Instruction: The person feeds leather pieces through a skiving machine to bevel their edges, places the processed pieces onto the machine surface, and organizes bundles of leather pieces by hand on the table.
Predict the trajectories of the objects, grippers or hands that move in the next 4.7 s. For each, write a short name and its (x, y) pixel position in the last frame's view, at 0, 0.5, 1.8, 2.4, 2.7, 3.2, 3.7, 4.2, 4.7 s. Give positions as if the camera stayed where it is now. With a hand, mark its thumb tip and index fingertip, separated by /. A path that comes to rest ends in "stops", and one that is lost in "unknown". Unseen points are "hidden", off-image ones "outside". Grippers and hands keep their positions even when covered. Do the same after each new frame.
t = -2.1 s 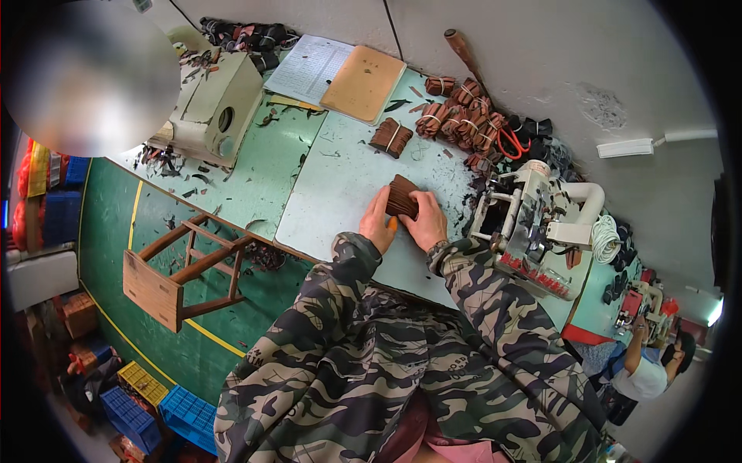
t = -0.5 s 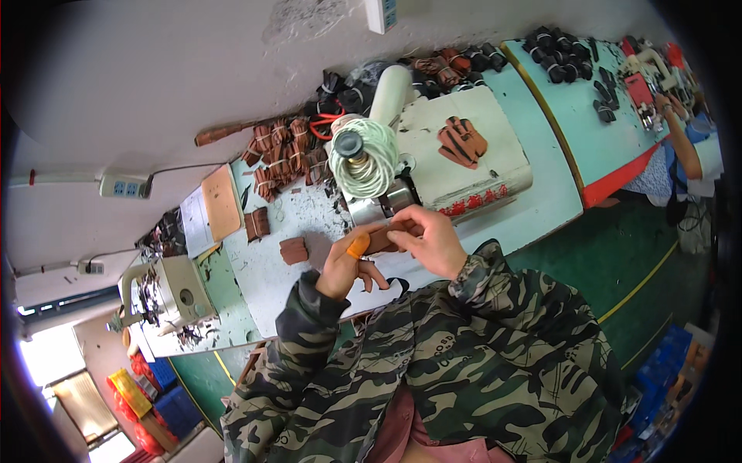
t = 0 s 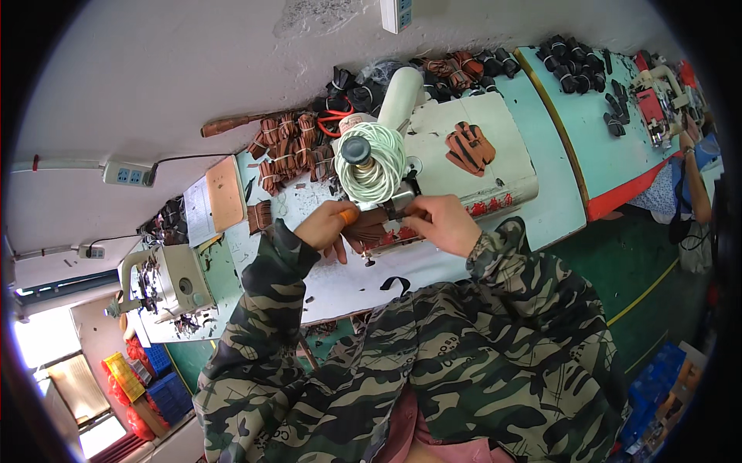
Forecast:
stack of brown leather pieces: (371, 229) (387, 224) (388, 220) (391, 218) (394, 219) (413, 213) (398, 228) (376, 247) (391, 245)
left hand: (356, 214)/(367, 222) (366, 210)/(378, 220) (362, 208)/(370, 218) (362, 211)/(375, 218) (366, 208)/(378, 218) (365, 209)/(377, 217) (418, 268)/(405, 249) (386, 256)/(381, 245) (390, 260)/(391, 241)
right hand: (406, 226)/(411, 219) (421, 211)/(418, 201) (428, 215)/(422, 205) (426, 205)/(422, 194) (423, 205)/(420, 196) (428, 209)/(423, 199) (415, 233)/(409, 218) (406, 193)/(412, 181) (406, 260)/(398, 247)

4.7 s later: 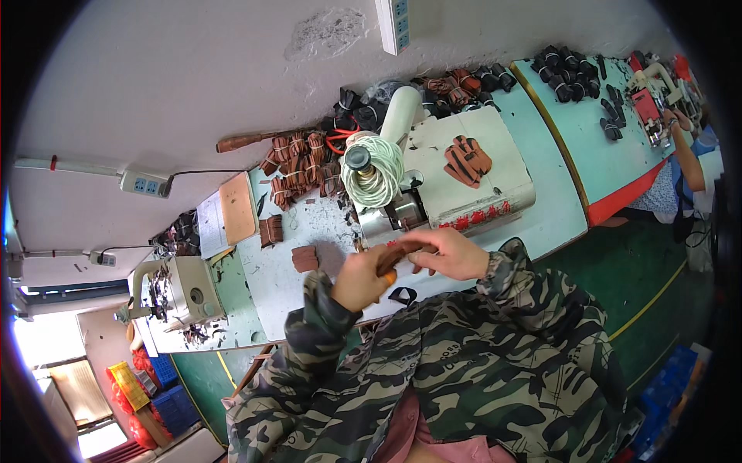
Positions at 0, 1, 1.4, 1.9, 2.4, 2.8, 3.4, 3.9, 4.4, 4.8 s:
stack of brown leather pieces: (397, 252) (389, 243) (385, 247) (383, 238) (384, 235) (384, 234) (388, 232) (393, 230) (411, 222) (409, 225)
left hand: (395, 267)/(397, 249) (387, 247)/(395, 237) (370, 230)/(390, 242) (371, 223)/(384, 232) (369, 224)/(381, 228) (368, 223)/(379, 227) (371, 221)/(381, 229) (356, 226)/(369, 232) (359, 221)/(373, 227) (373, 223)/(386, 228)
right hand: (410, 266)/(402, 254) (398, 238)/(399, 229) (398, 233)/(402, 235) (418, 218)/(421, 211) (423, 223)/(422, 217) (421, 224)/(420, 219) (420, 221)/(420, 212) (426, 224)/(425, 214) (425, 224)/(423, 213) (420, 226)/(417, 216)

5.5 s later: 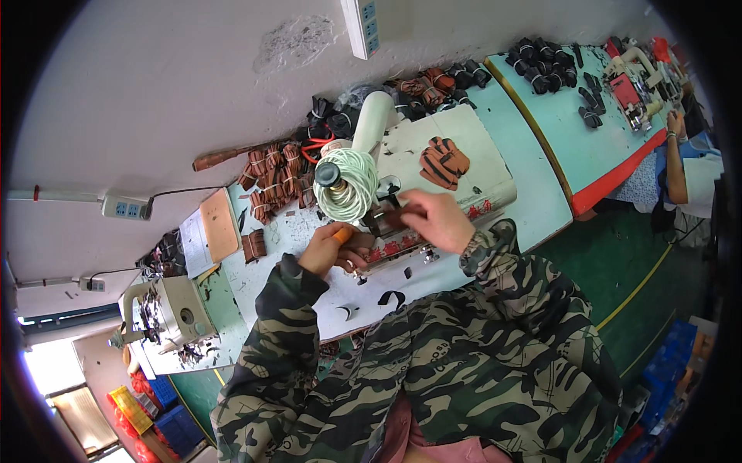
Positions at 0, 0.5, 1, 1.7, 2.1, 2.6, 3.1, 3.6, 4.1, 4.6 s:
stack of brown leather pieces: (398, 218) (429, 181) (433, 188) (441, 173) (448, 175) stops
stack of brown leather pieces: hidden hidden hidden hidden hidden (355, 277) (382, 266) (367, 279) (369, 257) (358, 247)
left hand: (348, 231)/(360, 235) (345, 242)/(355, 248) (347, 238)/(355, 245) (295, 265)/(284, 266) (327, 287)/(318, 281) (331, 261)/(356, 257) (386, 264)/(390, 252) (381, 284)/(377, 268) (351, 252)/(366, 251) (347, 234)/(359, 240)
right hand: (407, 222)/(402, 202) (437, 200)/(439, 190) (402, 225)/(403, 215) (433, 191)/(434, 182) (355, 289)/(354, 280) (366, 282)/(368, 270) (390, 272)/(391, 260) (375, 291)/(379, 272) (375, 253)/(383, 255) (404, 222)/(406, 213)

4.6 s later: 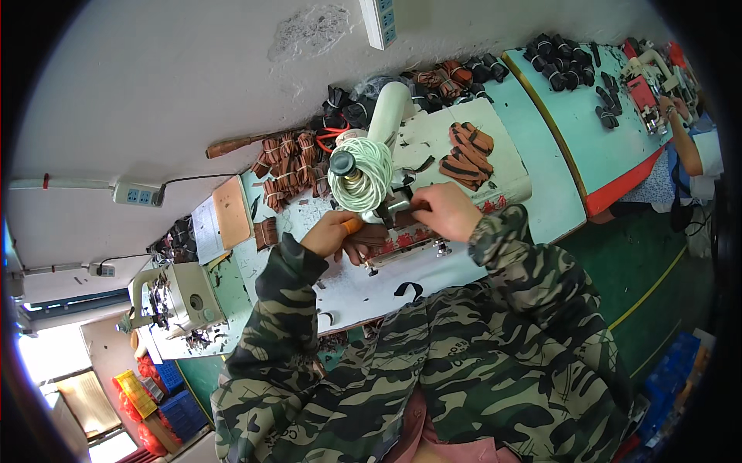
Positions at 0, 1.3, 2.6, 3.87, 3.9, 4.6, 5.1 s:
stack of brown leather pieces: (371, 235) (392, 225) (395, 241) (385, 235) (385, 236) (385, 229) (387, 228)
left hand: (361, 222)/(372, 229) (363, 219)/(374, 227) (396, 254)/(386, 242) (363, 221)/(377, 226) stops
right hand: (419, 213)/(422, 205) (422, 215)/(419, 206) (395, 246)/(396, 227) (407, 215)/(409, 209) (410, 215)/(411, 208) (413, 224)/(410, 216) (413, 224)/(409, 216)

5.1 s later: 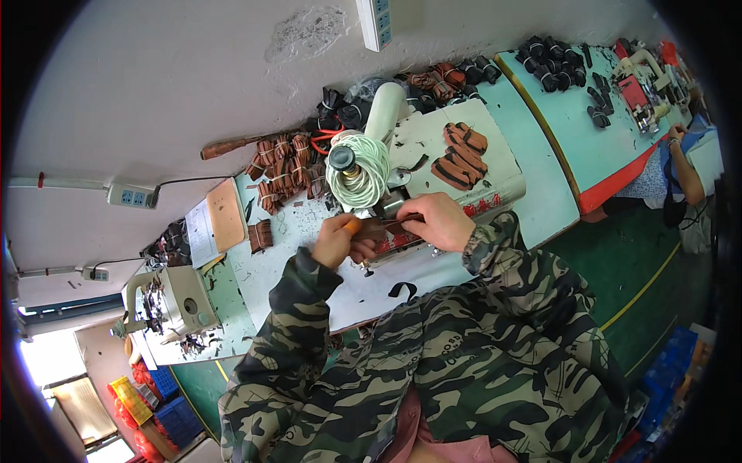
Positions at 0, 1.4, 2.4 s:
stack of brown leather pieces: (457, 170) (457, 170) (461, 141)
stack of brown leather pieces: (381, 228) (446, 180) (459, 145)
left hand: (359, 221)/(370, 228) (371, 230)/(378, 238) (447, 225)/(424, 192)
right hand: (406, 224)/(403, 216) (424, 210)/(423, 200) (470, 154)/(476, 143)

